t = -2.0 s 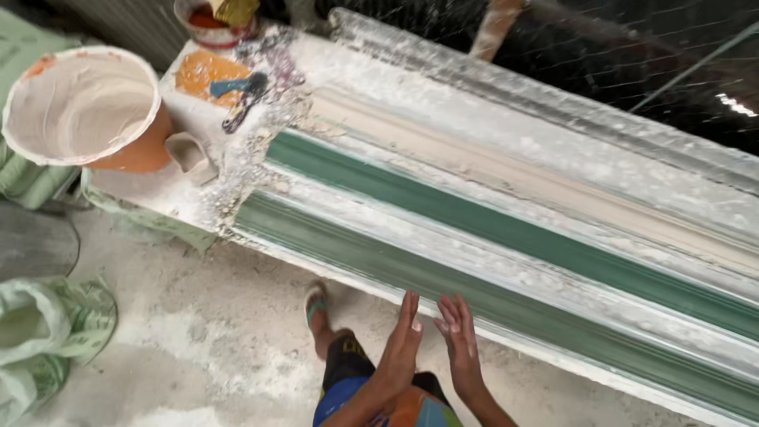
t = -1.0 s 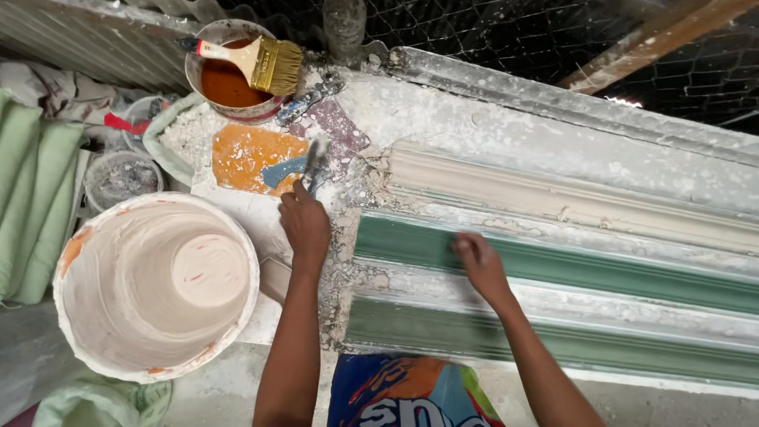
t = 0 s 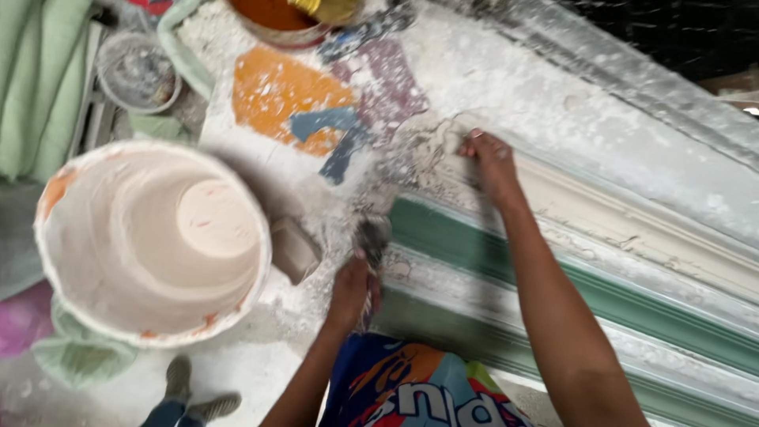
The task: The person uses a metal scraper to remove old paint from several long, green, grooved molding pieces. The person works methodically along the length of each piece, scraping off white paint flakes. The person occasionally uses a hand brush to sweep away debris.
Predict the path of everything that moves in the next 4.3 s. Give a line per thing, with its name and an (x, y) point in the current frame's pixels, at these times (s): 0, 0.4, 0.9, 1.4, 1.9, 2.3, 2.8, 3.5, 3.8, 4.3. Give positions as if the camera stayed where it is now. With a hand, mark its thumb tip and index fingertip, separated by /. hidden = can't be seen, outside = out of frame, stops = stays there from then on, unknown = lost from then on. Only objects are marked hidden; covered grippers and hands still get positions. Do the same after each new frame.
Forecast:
metal scraper with dark handle: (371, 263) (314, 323) (291, 340) (287, 338) (385, 236) (408, 187) (426, 176) hidden hidden hidden
left hand: (357, 254)/(369, 280) (307, 316)/(327, 341) (281, 335)/(296, 343) (289, 360)/(287, 328) (386, 253)/(384, 229) (409, 214)/(411, 178) (418, 201)/(419, 176) (422, 174)/(423, 169) (420, 187)/(423, 153) (440, 159)/(435, 160)
right hand: (476, 128)/(469, 151) (488, 151)/(486, 141) (494, 210)/(494, 200) (376, 312)/(369, 298) (470, 176)/(470, 159) (455, 125)/(452, 142) (468, 120)/(468, 146) (463, 126)/(462, 119) (469, 127)/(467, 123) (470, 132)/(463, 123)

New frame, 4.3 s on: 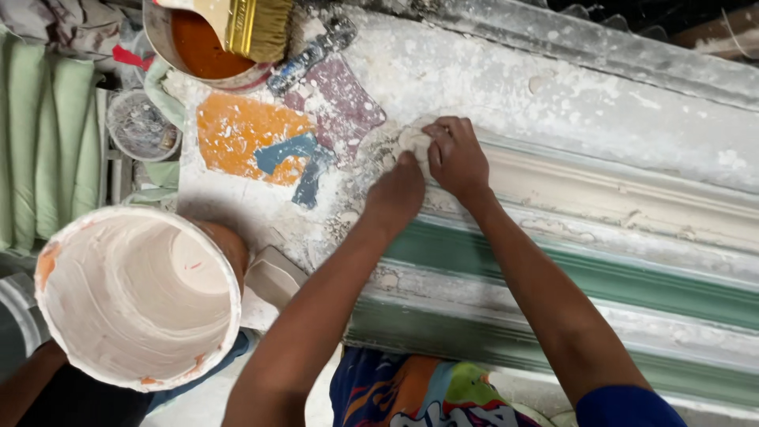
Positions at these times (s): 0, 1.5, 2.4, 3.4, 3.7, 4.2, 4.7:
metal scraper with dark handle: hidden hidden hidden (391, 184) (395, 183) (403, 182) (396, 167)
left hand: (410, 172)/(409, 172) (395, 174)/(398, 166) (406, 183)/(406, 169) (398, 170)/(393, 164) (411, 184)/(403, 172) (418, 175)/(399, 161) (392, 179)/(384, 157)
right hand: (436, 139)/(427, 132) (422, 146)/(437, 154) (424, 135)/(431, 139) (417, 143)/(431, 151) (421, 144)/(434, 152) (422, 144)/(430, 152) (431, 152)/(443, 169)

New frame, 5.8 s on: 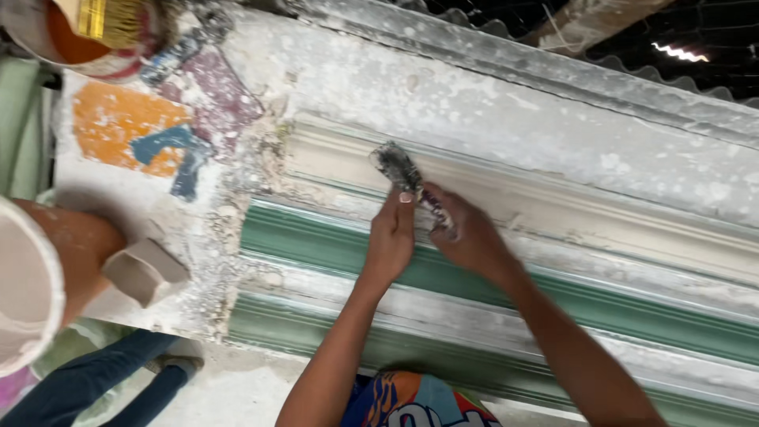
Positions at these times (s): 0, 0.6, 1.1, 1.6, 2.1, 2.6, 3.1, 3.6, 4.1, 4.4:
metal scraper with dark handle: (414, 186) (480, 176) (382, 145) (320, 135) (410, 169) (386, 152) (414, 149) (481, 162) (671, 205) (634, 208)
left hand: (409, 194)/(409, 177) (448, 178)/(450, 172) (354, 147)/(355, 142) (293, 139)/(293, 132) (414, 184)/(408, 152) (375, 160)/(411, 144) (406, 158)/(429, 155) (475, 170)/(498, 170) (678, 215)/(668, 218) (641, 214)/(654, 207)
right hand: (433, 232)/(423, 182) (501, 194)/(483, 168) (396, 158)/(389, 137) (331, 152)/(323, 131) (405, 251)/(412, 212) (639, 270)/(670, 261) (639, 277)/(668, 262) (637, 274)/(671, 261) (629, 280)/(668, 262) (700, 310)/(738, 286)

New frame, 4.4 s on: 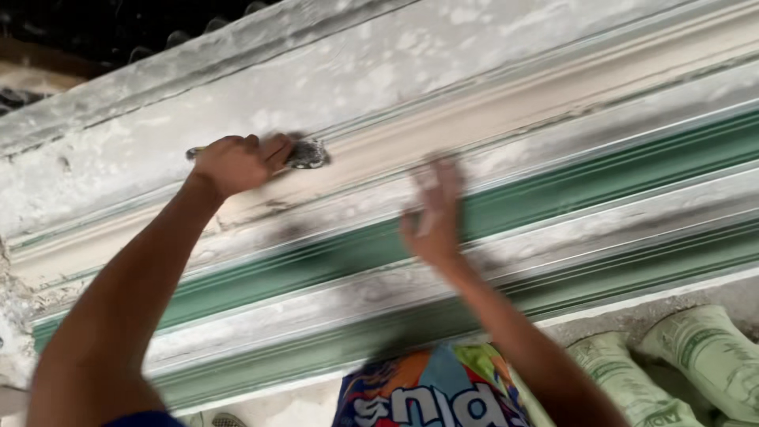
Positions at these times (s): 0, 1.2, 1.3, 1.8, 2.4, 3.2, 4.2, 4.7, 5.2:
metal scraper with dark handle: (270, 154) outside outside outside outside outside outside outside outside
left hand: (288, 152)/(298, 138) (720, 14)/outside outside outside outside outside outside outside outside
right hand: (418, 202)/(425, 163) outside outside outside outside outside outside outside outside

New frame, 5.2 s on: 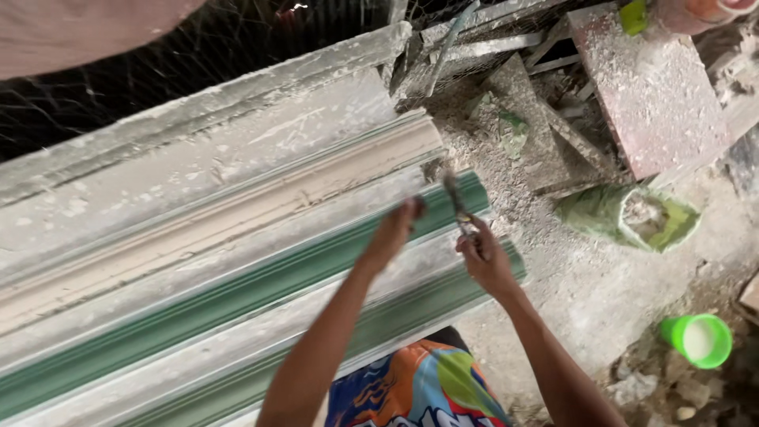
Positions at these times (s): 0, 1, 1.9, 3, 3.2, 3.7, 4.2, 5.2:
metal scraper with dark handle: (463, 217) (493, 166) (503, 155) (482, 132) (477, 106) (489, 141) (340, 252) (229, 241)
left hand: (410, 199)/(426, 203) (375, 130)/(368, 116) (373, 132)/(369, 116) (374, 131)/(371, 115) (374, 131)/(370, 119) (380, 137)/(373, 121) (344, 266)/(346, 256) (222, 261)/(233, 237)
right hand: (466, 242)/(467, 215) (496, 174)/(488, 164) (508, 162)/(501, 153) (468, 134)/(461, 124) (485, 117)/(477, 112) (492, 146)/(491, 156) (375, 300)/(356, 262) (385, 212)/(382, 187)

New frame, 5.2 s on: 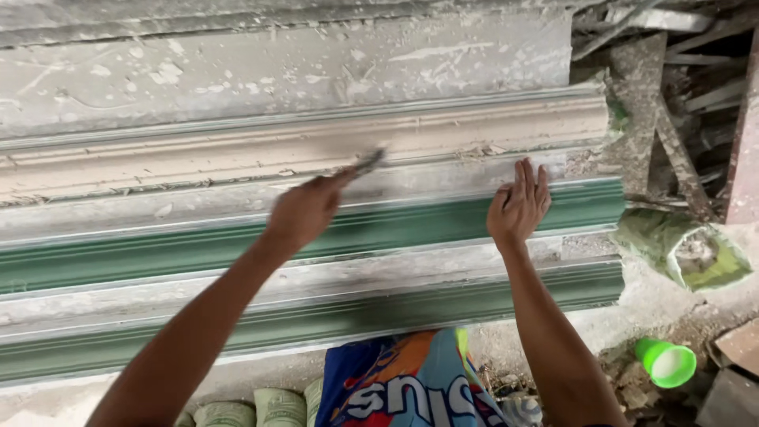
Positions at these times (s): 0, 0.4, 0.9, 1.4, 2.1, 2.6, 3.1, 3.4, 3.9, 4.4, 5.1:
metal scraper with dark handle: (345, 176) (431, 168) (480, 156) (569, 158) (307, 356) (328, 279) (412, 176) (409, 165) (348, 173) (285, 174) (303, 187)
left hand: (334, 197)/(350, 172) (419, 186)/(437, 163) (466, 179)/(483, 154) (570, 178)/(587, 148) (330, 370)/(298, 358) (359, 306)/(324, 275) (456, 190)/(412, 173) (459, 170)/(410, 161) (391, 179)/(337, 173) (331, 179)/(278, 171) (349, 195)/(307, 186)
right hand: (507, 190)/(517, 163) (515, 197)/(525, 170) (509, 190)/(515, 188) (473, 205)/(477, 201) (501, 190)/(503, 175) (468, 169)/(462, 156) (444, 132)/(433, 110) (441, 131)/(431, 109) (442, 135)/(433, 115) stops

